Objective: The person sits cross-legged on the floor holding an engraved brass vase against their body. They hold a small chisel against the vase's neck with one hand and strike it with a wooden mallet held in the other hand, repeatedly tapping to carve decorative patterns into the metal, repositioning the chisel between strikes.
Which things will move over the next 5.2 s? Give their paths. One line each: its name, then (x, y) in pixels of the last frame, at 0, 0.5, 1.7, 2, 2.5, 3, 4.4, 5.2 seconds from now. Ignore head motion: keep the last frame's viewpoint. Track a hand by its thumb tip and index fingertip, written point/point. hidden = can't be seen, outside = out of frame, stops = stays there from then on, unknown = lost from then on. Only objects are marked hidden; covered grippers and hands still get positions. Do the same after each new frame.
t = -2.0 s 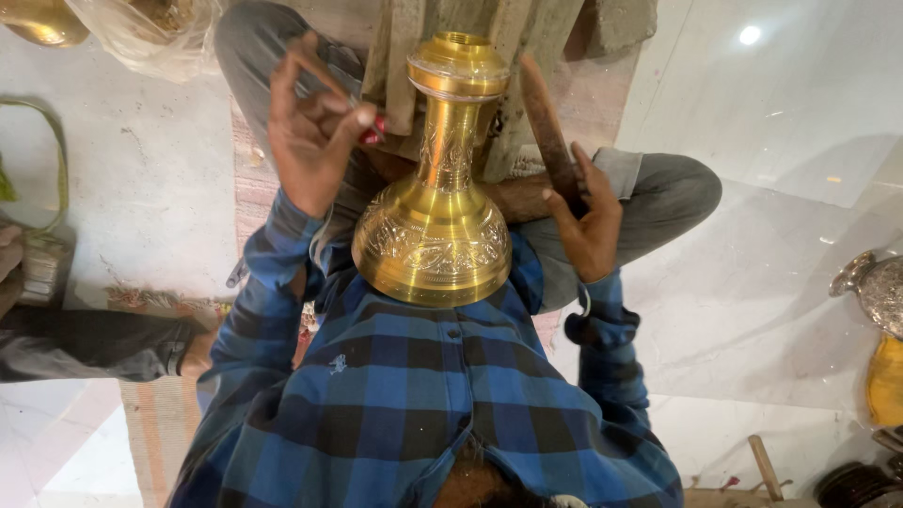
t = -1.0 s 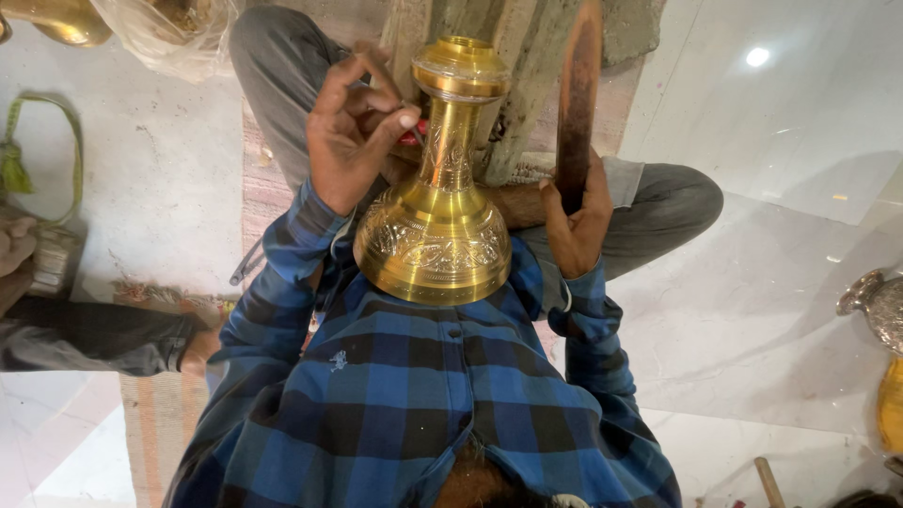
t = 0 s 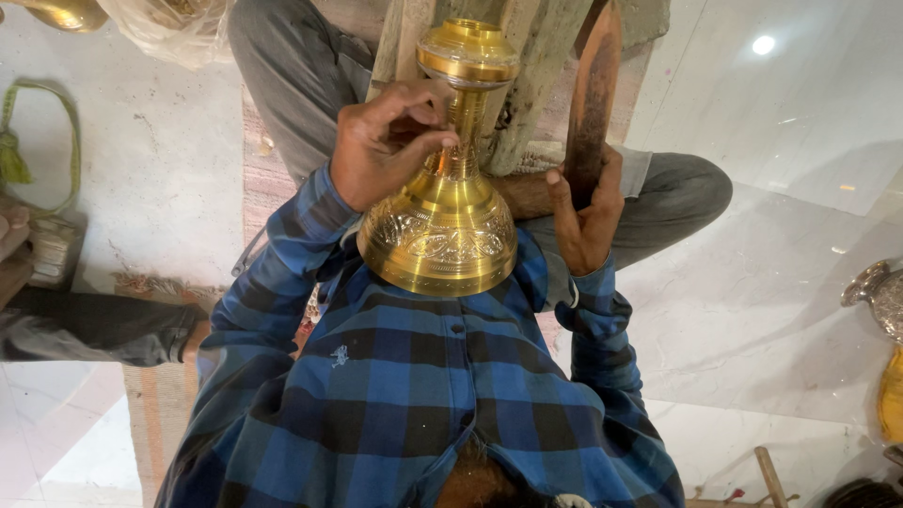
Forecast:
small metal chisel: (442, 116) (439, 130) (442, 135) (445, 132) (452, 131) (459, 134) (469, 141) (472, 144)
wooden mallet stick: (593, 103) (546, 91) (598, 42) (563, 55) (625, 43) (632, 52) (589, 56) (671, 62)
left hand: (449, 137)/(443, 92) (448, 157)/(441, 107) (448, 160)/(439, 102) (444, 158)/(443, 99) (445, 158)/(446, 95) (453, 162)/(454, 101) (459, 168)/(471, 107) (459, 170)/(480, 117)
right hand: (552, 170)/(584, 144) (553, 171)/(585, 123) (630, 87)/(581, 25) (627, 82)/(582, 18) (639, 78)/(599, 25) (618, 94)/outside (647, 104)/(641, 38) (649, 110)/(647, 52)

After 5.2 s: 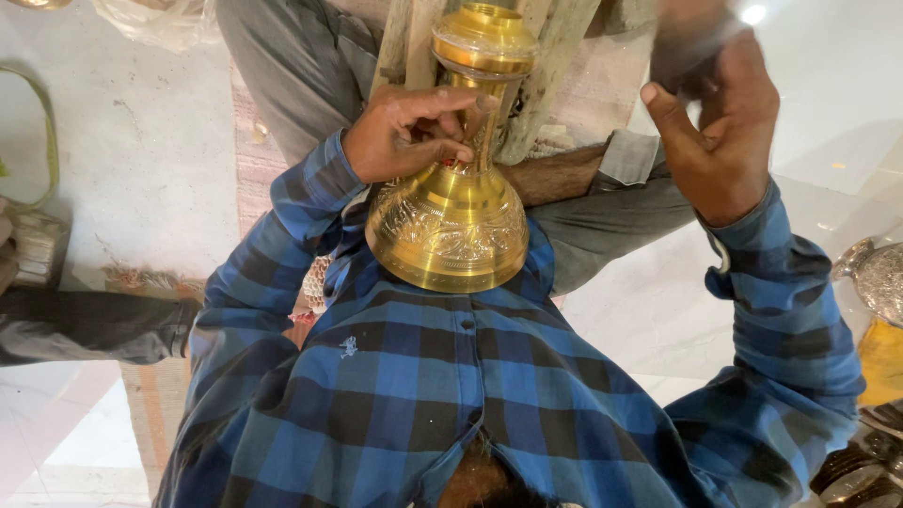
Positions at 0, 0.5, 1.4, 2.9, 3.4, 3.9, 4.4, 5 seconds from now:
small metal chisel: (474, 128) (468, 125) (356, 129) (451, 122) (452, 131) (457, 127) (470, 123) (479, 125)
wooden mallet stick: (686, 45) (588, 82) (557, 166) (623, 29) (595, 58) (585, 57) (619, 42) (622, 59)
left hand: (461, 156)/(483, 100) (457, 153)/(476, 102) (377, 149)/(345, 90) (458, 151)/(446, 90) (462, 152)/(450, 96) (459, 152)/(459, 86) (466, 155)/(468, 88) (471, 156)/(482, 90)
right hand: (659, 94)/(663, 35) (667, 122)/(647, 72) (531, 203)/(520, 193) (662, 82)/(653, 6) (671, 63)/(639, 15) (675, 71)/(647, 29) (675, 79)/(655, 26) (672, 87)/(679, 17)

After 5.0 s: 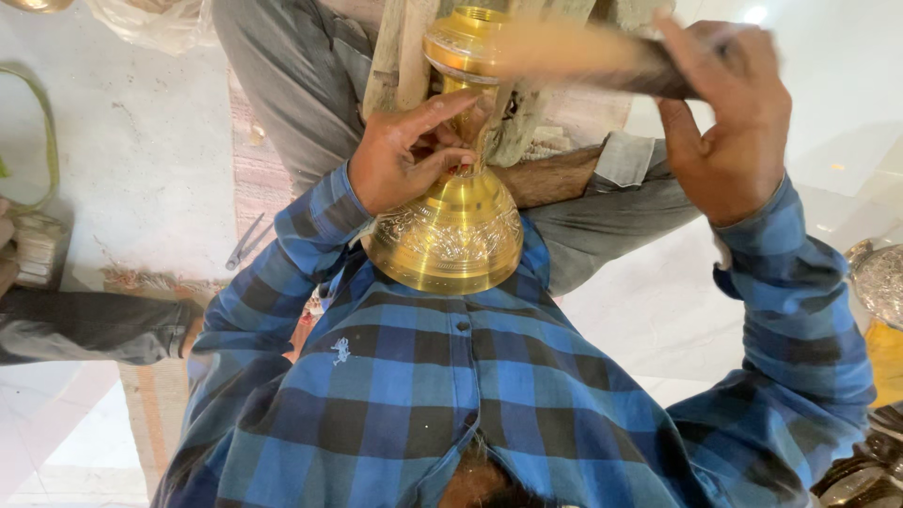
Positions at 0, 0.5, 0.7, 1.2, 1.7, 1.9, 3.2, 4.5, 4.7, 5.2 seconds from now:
small metal chisel: (474, 126) (477, 127) (459, 122) (449, 116) (453, 114) (455, 115) (461, 117) (388, 87) (354, 109) (339, 137)
wooden mallet stick: (614, 61) (618, 79) (594, 71) (677, 22) (650, 22) (656, 25) (642, 37) (604, 90) (574, 165) (542, 158)
left hand: (467, 157)/(476, 92) (467, 155)/(484, 90) (462, 156)/(458, 90) (460, 152)/(438, 84) (460, 149)/(441, 82) (458, 149)/(442, 80) (453, 153)/(457, 82) (415, 107)/(393, 49) (381, 120)/(321, 50) (355, 157)/(318, 93)
right hand: (663, 88)/(668, 19) (673, 103)/(640, 48) (666, 109)/(648, 45) (646, 54)/(643, 5) (643, 60)/outside (651, 57)/outside (646, 77)/(610, 21) (618, 150)/(632, 93) (546, 198)/(551, 181) (523, 191)/(508, 180)

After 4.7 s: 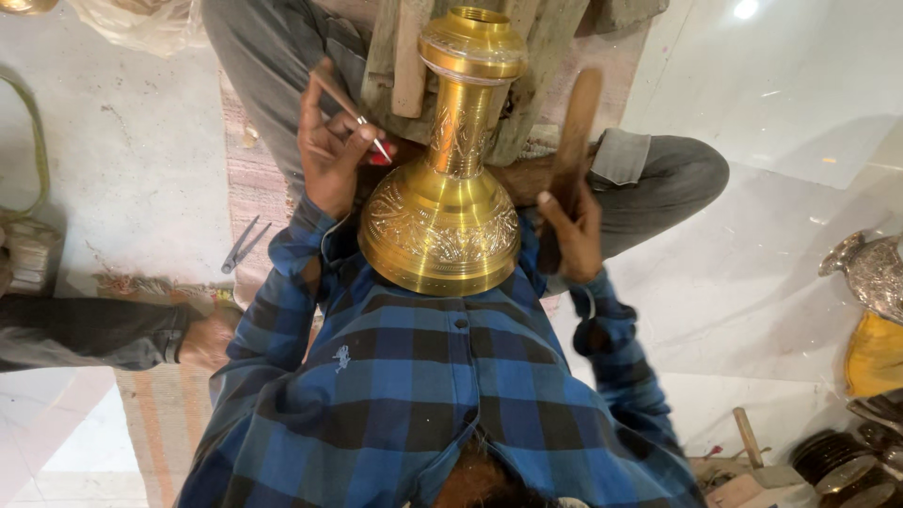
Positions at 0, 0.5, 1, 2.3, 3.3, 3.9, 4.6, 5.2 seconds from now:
small metal chisel: (348, 109) (334, 138) (445, 126) (471, 131) (482, 128) (487, 130) (488, 133) (475, 119)
wooden mallet stick: (570, 162) (539, 155) (622, 90) (618, 84) (618, 89) (690, 63) (619, 88) (597, 95)
left hand: (376, 120)/(315, 50) (351, 157)/(312, 93) (451, 158)/(449, 98) (462, 152)/(479, 85) (467, 154)/(490, 89) (469, 158)/(502, 95) (466, 157)/(499, 100) (461, 151)/(483, 81)
right hand: (543, 196)/(548, 179) (519, 189)/(505, 178) (597, 161)/(635, 112) (674, 104)/(644, 61) (676, 113)/(660, 57) (642, 125)/(663, 68) (658, 125)/(682, 56) (641, 151)/(648, 90)

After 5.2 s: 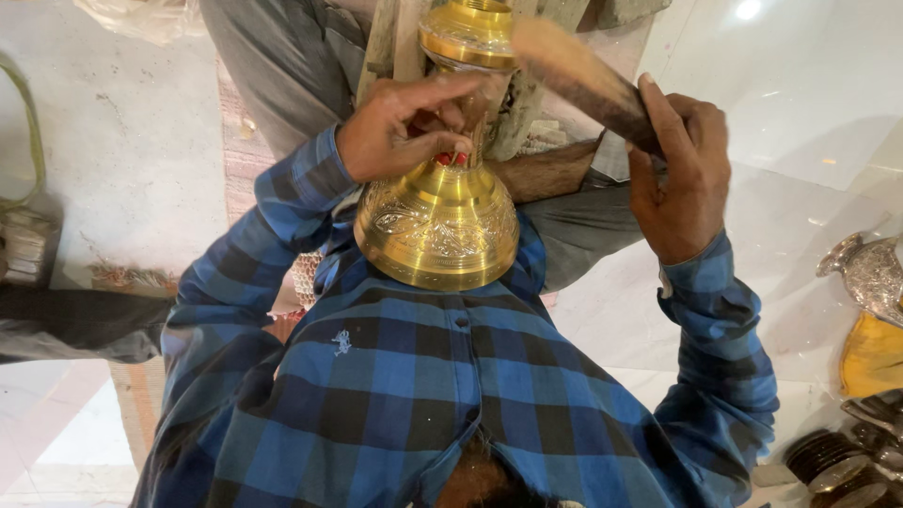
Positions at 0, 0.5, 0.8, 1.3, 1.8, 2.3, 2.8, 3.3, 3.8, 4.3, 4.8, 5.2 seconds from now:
small metal chisel: (476, 114) (447, 123) (447, 123) (437, 136) (439, 135) (441, 102) (495, 156) (505, 146) (519, 158) (523, 162) (526, 167) (529, 158)
wooden mallet stick: (600, 92) (579, 93) (584, 57) (602, 72) (586, 70) (591, 62) (535, 168) (608, 203) (673, 191) (691, 208) (662, 218) (585, 189)
left hand: (462, 147)/(484, 75) (453, 147)/(446, 94) (453, 148)/(439, 93) (455, 150)/(450, 107) (449, 145)/(451, 98) (453, 128)/(438, 64) (474, 176)/(506, 156) (485, 176)/(520, 145) (487, 171)/(531, 142) (486, 166)/(534, 151) (488, 169)/(540, 153) (496, 169)/(550, 152)
right hand: (643, 149)/(651, 88) (609, 154)/(625, 98) (652, 123)/(640, 63) (673, 87)/(611, 51) (653, 73)/(605, 32) (626, 125)/(642, 56) (530, 223)/(557, 177) (582, 232)/(616, 193) (597, 233)/(643, 199) (602, 235)/(660, 206) (586, 237)/(636, 216) (579, 238)/(611, 198)

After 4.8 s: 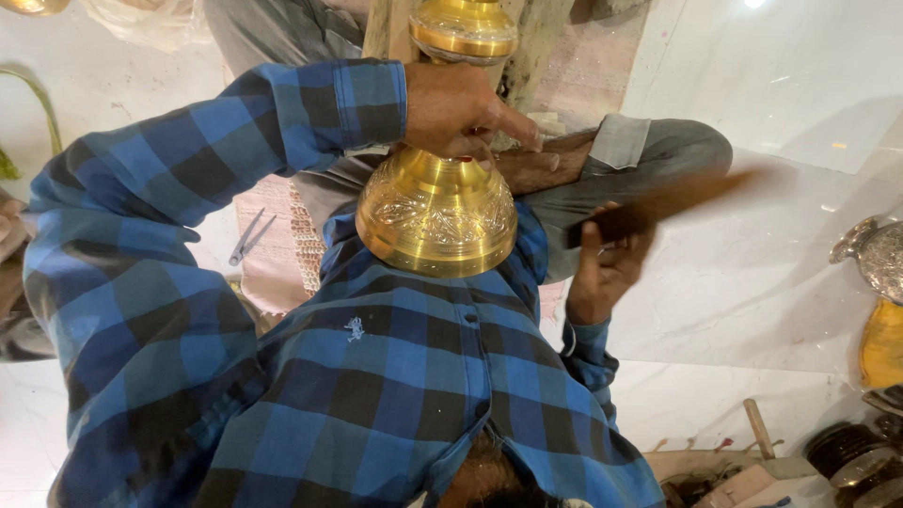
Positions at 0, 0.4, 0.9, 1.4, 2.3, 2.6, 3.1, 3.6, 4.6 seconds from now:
small metal chisel: (525, 158) (527, 149) (342, 114) (330, 125) (457, 75) (462, 73) (465, 76) (454, 84) (460, 82)
wooden mallet stick: (663, 205) (585, 179) (543, 159) (528, 148) (583, 64) (555, 34) (661, 39) (570, 44) (622, 52)
left hand: (487, 162)/(539, 144) (495, 161)/(548, 142) (366, 113)/(339, 67) (346, 131)/(328, 94) (457, 104)/(464, 39) (460, 100)/(465, 33) (455, 105)/(467, 42) (454, 109)/(455, 51) (453, 107)/(465, 45)
right hand: (588, 227)/(637, 204) (581, 227)/(612, 186) (523, 208)/(516, 192) (511, 190)/(505, 171) (605, 133)/(628, 80) (612, 89)/(606, 34) (607, 68)/outside (601, 104)/(614, 38) (618, 97)/(657, 17)

